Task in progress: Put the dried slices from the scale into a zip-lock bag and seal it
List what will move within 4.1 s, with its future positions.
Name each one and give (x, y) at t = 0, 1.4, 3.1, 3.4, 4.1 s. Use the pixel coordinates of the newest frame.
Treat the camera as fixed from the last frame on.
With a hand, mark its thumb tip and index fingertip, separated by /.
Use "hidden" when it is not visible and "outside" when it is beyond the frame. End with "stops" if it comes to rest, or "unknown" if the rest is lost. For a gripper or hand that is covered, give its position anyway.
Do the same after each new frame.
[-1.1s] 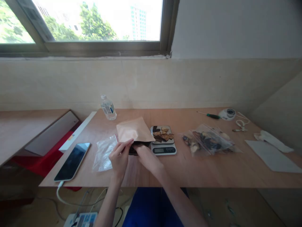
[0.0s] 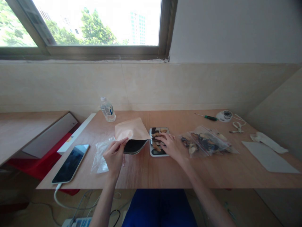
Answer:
left hand: (126, 142)/(126, 138) (126, 142)/(126, 138) (130, 147)/(132, 143) (130, 146)/(132, 142) (126, 142)/(127, 138)

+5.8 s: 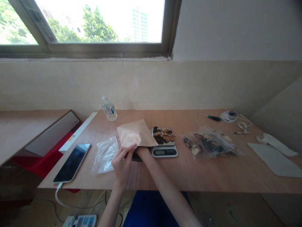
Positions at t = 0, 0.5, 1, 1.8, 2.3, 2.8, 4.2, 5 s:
brown kraft paper pouch: (135, 135) (136, 135) (136, 134) (135, 134) (135, 134) (135, 134) (134, 132) (132, 128)
left hand: (134, 149)/(135, 145) (133, 148)/(135, 144) (132, 146)/(134, 143) (131, 145)/(131, 141) (130, 144)/(131, 141) (130, 144)/(131, 141) (130, 142)/(131, 139) (119, 152)/(113, 150)

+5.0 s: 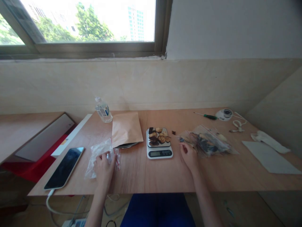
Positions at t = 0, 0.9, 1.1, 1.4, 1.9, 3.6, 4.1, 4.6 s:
clear zip-lock bag with red strip: (102, 155) (144, 150) (147, 151) (144, 153) (147, 153) hidden (148, 150) (149, 151)
bunch of dried slices: (159, 136) (159, 136) (159, 136) (159, 136) (160, 135) (150, 142) (148, 151) (148, 151)
left hand: (114, 154)/(108, 152) (135, 160)/(137, 160) (130, 157)/(135, 161) (131, 153)/(135, 158) (139, 150)/(143, 152) unknown
right hand: (182, 146)/(179, 145) (150, 159)/(148, 154) (159, 153)/(160, 162) (167, 141)/(164, 135) (162, 137)/(163, 132) (149, 130)/(148, 128) (161, 127)/(160, 127) (163, 121)/(163, 122)

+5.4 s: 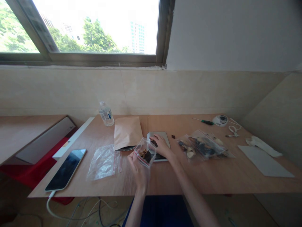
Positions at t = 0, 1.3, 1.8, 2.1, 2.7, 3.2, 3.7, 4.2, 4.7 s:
clear zip-lock bag with red strip: (145, 153) (148, 149) (156, 159) (160, 162) (159, 160) (159, 161) (161, 160) stops
bunch of dried slices: (146, 155) (149, 150) (155, 161) (160, 163) (157, 161) (156, 163) (159, 162) (161, 162) (162, 162)
left hand: (133, 153)/(139, 151) (137, 155)/(138, 152) (143, 155)/(143, 149) (155, 157)/(156, 157) (148, 153)/(149, 153) (144, 153)/(147, 154) (147, 153)/(147, 154) (147, 154)/(148, 154) (149, 155)/(150, 153)
right hand: (150, 145)/(150, 139) (150, 158)/(159, 139) (166, 156)/(160, 151) (164, 156)/(158, 149) (173, 153)/(173, 154) (174, 154)/(172, 155) (176, 153)/(175, 154) (179, 153)/(176, 152) (179, 153)/(177, 153)

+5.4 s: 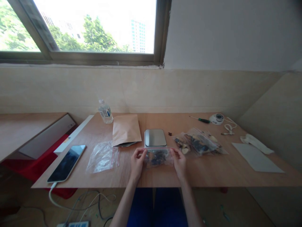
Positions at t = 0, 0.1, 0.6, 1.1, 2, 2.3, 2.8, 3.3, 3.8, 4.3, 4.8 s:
right hand: (172, 150)/(170, 149) (172, 150)/(171, 150) (169, 152)/(167, 151) (170, 151)/(169, 151) (168, 153)/(166, 151) (167, 153)/(166, 151) (167, 153)/(166, 152) (168, 153)/(167, 153) (168, 153)/(167, 153) (169, 153)/(168, 153) (167, 154)/(165, 152)

